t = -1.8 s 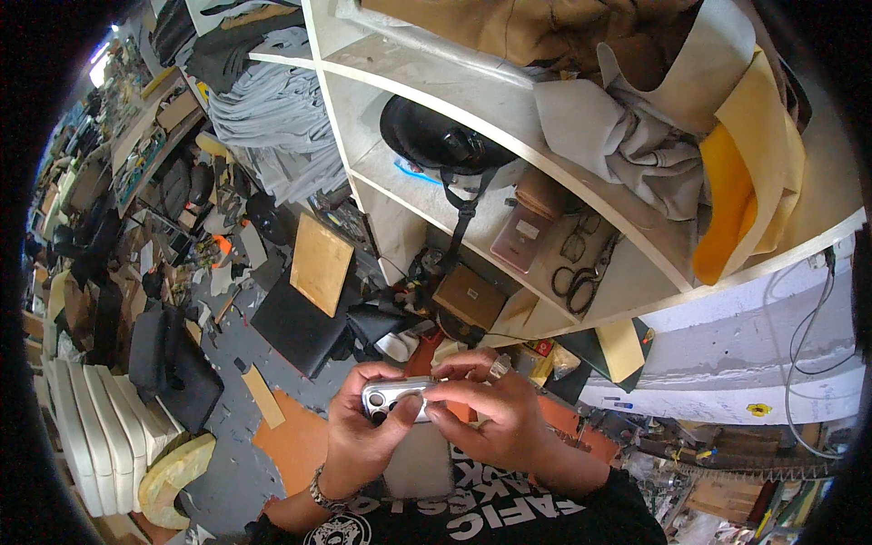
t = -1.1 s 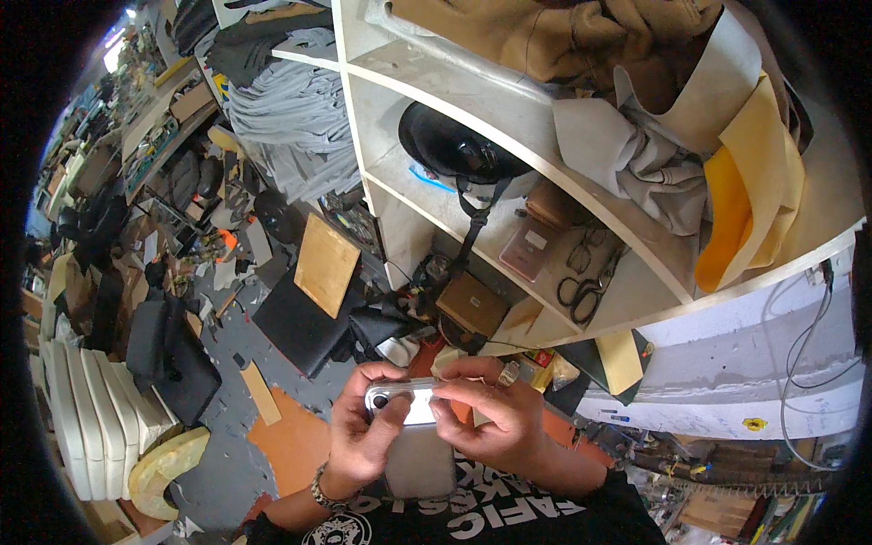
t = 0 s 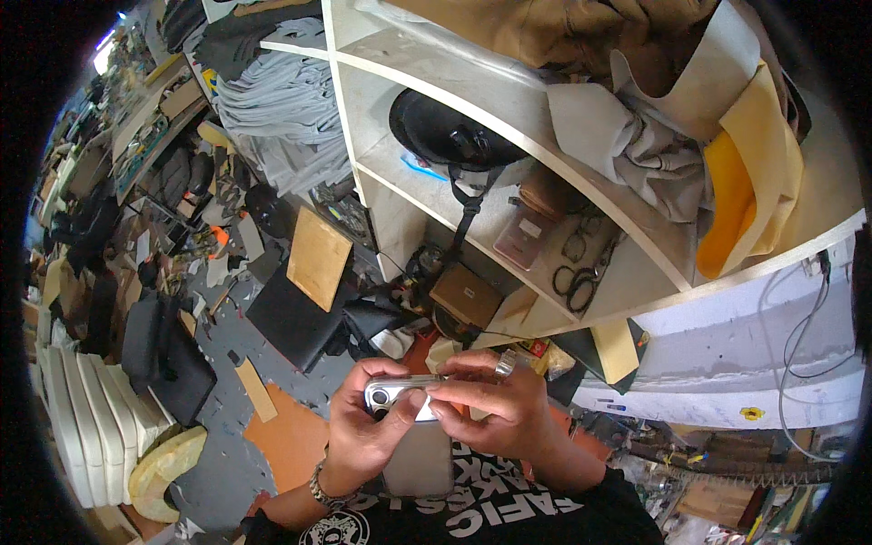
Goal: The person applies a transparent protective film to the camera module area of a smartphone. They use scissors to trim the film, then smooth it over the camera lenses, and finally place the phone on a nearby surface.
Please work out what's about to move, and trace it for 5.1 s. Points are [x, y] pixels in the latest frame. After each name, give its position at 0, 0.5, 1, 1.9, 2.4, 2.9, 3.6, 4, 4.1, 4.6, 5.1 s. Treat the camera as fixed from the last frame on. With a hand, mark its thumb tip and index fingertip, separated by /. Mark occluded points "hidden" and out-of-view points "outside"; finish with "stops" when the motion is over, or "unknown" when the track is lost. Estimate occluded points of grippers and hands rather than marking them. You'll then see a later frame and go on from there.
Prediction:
silver smartphone in clear case: [414, 436] [418, 434] [461, 429] [665, 470] [730, 459] [741, 456] [731, 463] [723, 462] [721, 457] [708, 449] [703, 455]
left hand: [419, 396]/[403, 370] [425, 394]/[407, 373] [476, 386]/[462, 369] [677, 439]/[680, 414] [750, 418]/[757, 396] [777, 408]/[780, 375] [770, 416]/[772, 382] [760, 417]/[762, 382] [757, 411]/[755, 377] [741, 398]/[740, 368] [730, 412]/[731, 388]
right hand: [437, 404]/[434, 389] [445, 405]/[443, 371] [496, 396]/[501, 373] [692, 450]/[699, 433] [757, 434]/[762, 419] [778, 417]/[781, 395] [759, 417]/[774, 394] [752, 415]/[764, 393] [754, 410]/[763, 390] [744, 405]/[751, 385] [733, 419]/[737, 403]

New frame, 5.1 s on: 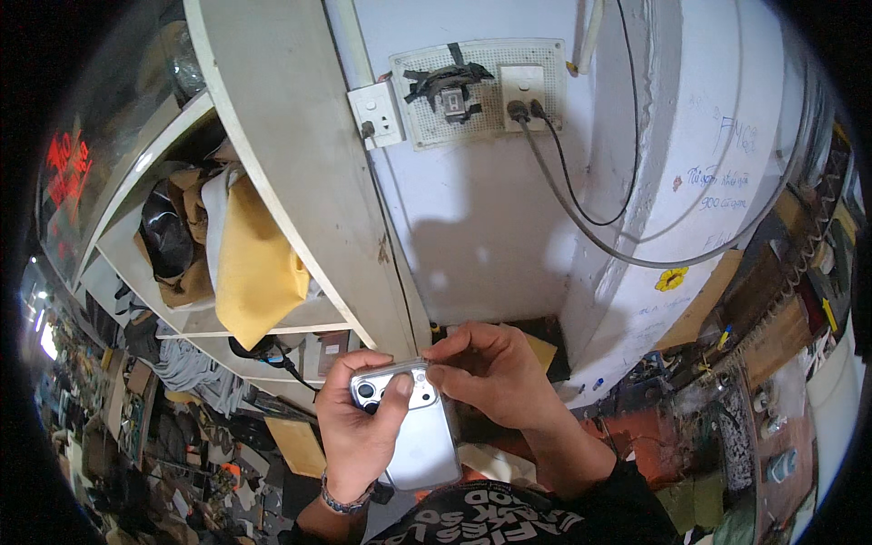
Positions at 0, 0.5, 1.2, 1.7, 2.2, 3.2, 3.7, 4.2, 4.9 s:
silver smartphone in clear case: [413, 426] [485, 435] [520, 445] [508, 449] [471, 455] [347, 392] [344, 401] [341, 410] [462, 448]
yellow rectangular foam pad: [538, 352] [538, 352] [538, 352] [538, 352] [538, 352] [538, 352] [538, 352] [538, 352] [520, 346]
left hand: [405, 378]/[385, 363] [483, 395]/[471, 387] [527, 410]/[517, 401] [506, 412]/[495, 407] [463, 420]/[449, 413] [340, 352]/[326, 338] [348, 311]/[337, 296] [340, 374]/[331, 361] [442, 429]/[436, 430]
right hand: [428, 378]/[427, 362] [502, 399]/[500, 387] [543, 410]/[540, 404] [524, 422]/[519, 402] [481, 428]/[478, 412] [446, 423]/[454, 422] [468, 433]/[472, 435] [505, 404]/[506, 416] [539, 370]/[536, 375]

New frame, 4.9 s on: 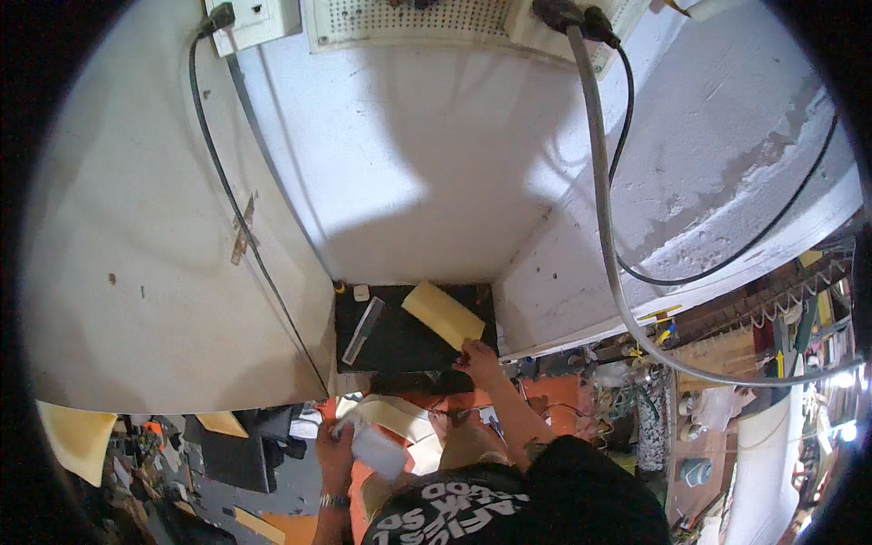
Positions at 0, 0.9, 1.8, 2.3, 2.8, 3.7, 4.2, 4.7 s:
yellow rectangular foam pad: [443, 315] [430, 330] [429, 336] [440, 411] hidden hidden hidden hidden
small transparent film piece: hidden hidden [485, 371] hidden hidden outside outside outside
left hand: [349, 426]/[342, 422] [380, 402]/[379, 402] [435, 371]/[423, 351] [443, 518]/[434, 513] outside outside outside outside
right hand: [463, 345]/[459, 348] [450, 360]/[455, 359] [484, 385]/[488, 389] [429, 509]/[437, 505] outside outside outside outside

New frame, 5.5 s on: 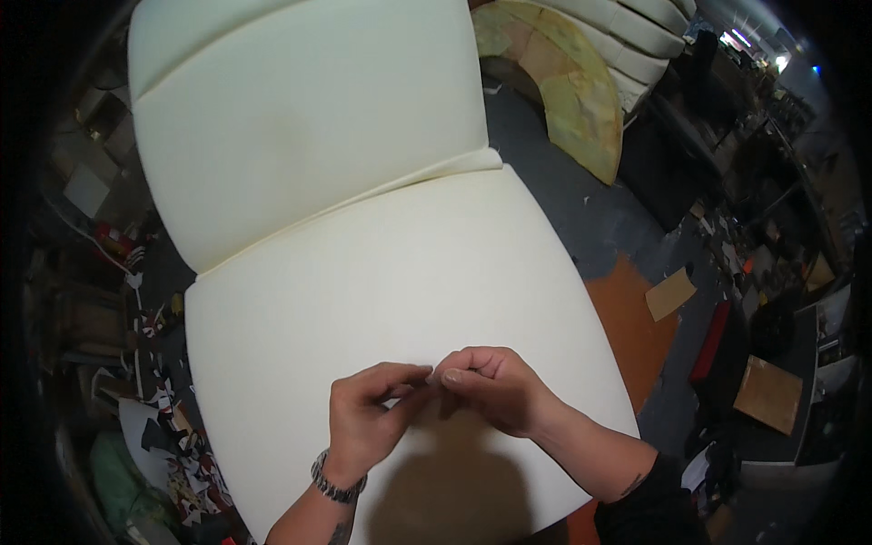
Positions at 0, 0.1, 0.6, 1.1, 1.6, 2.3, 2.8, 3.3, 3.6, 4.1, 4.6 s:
small transparent film piece: [432, 377] [436, 382] [436, 392] [425, 400] [429, 404] [428, 403] [425, 401] [433, 402] stops
left hand: [427, 389]/[424, 370] [425, 395]/[424, 379] [424, 400]/[425, 380] [419, 408]/[420, 385] [423, 413]/[425, 390] [424, 413]/[424, 389] [417, 402]/[418, 394] [412, 402]/[428, 406] [412, 404]/[426, 407] [402, 401]/[409, 374] [416, 414]/[427, 397]
right hand: [447, 371]/[434, 379] [452, 378]/[438, 385] [458, 388]/[437, 398] [449, 402]/[426, 407] [450, 405]/[428, 409] [450, 404]/[430, 409] [445, 409]/[433, 397] stops

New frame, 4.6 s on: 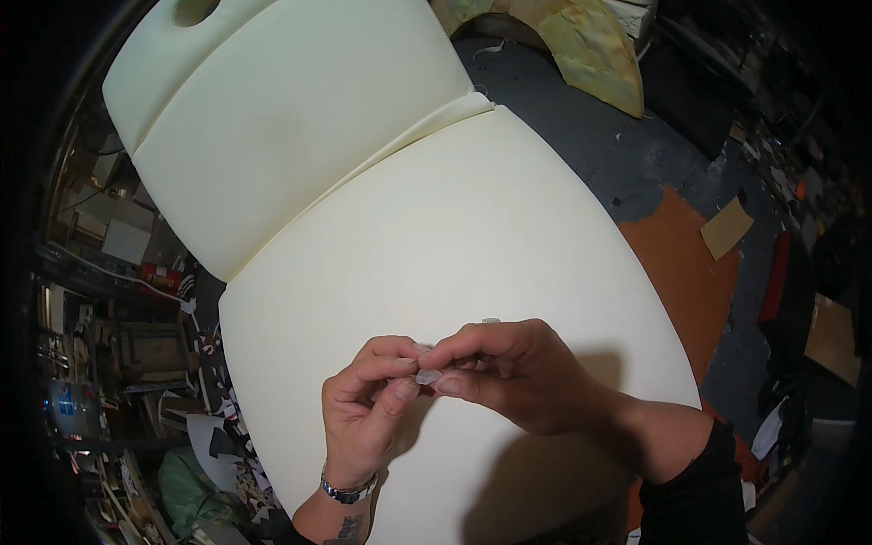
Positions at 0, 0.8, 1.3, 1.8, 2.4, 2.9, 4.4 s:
left hand: [406, 387]/[415, 367] [409, 386]/[395, 331] [408, 384]/[426, 367] [409, 388]/[427, 386] [418, 382]/[433, 388] [420, 380]/[427, 366] [427, 386]/[426, 353]
right hand: [442, 380]/[422, 366] [441, 381]/[418, 366] [443, 387]/[421, 373] [446, 391]/[441, 380] [446, 385]/[431, 372] [453, 365]/[440, 366] [451, 364]/[447, 378]

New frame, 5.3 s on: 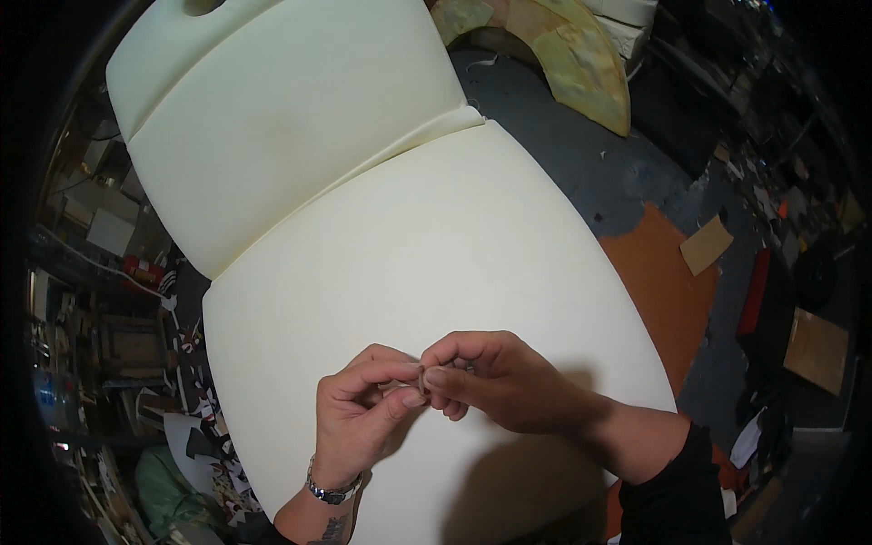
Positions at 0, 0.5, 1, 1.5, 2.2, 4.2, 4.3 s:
small transparent film piece: [422, 381] [418, 373] [420, 370] [409, 364] hidden hidden hidden
left hand: [415, 396]/[419, 372] [414, 379]/[416, 371] [408, 370]/[418, 369] [404, 357]/[408, 358] [450, 361]/[434, 335] unknown
right hand: [430, 373]/[418, 383] [433, 374]/[416, 386] [436, 373]/[423, 387] [421, 363]/[420, 358] [467, 329]/[465, 331] unknown

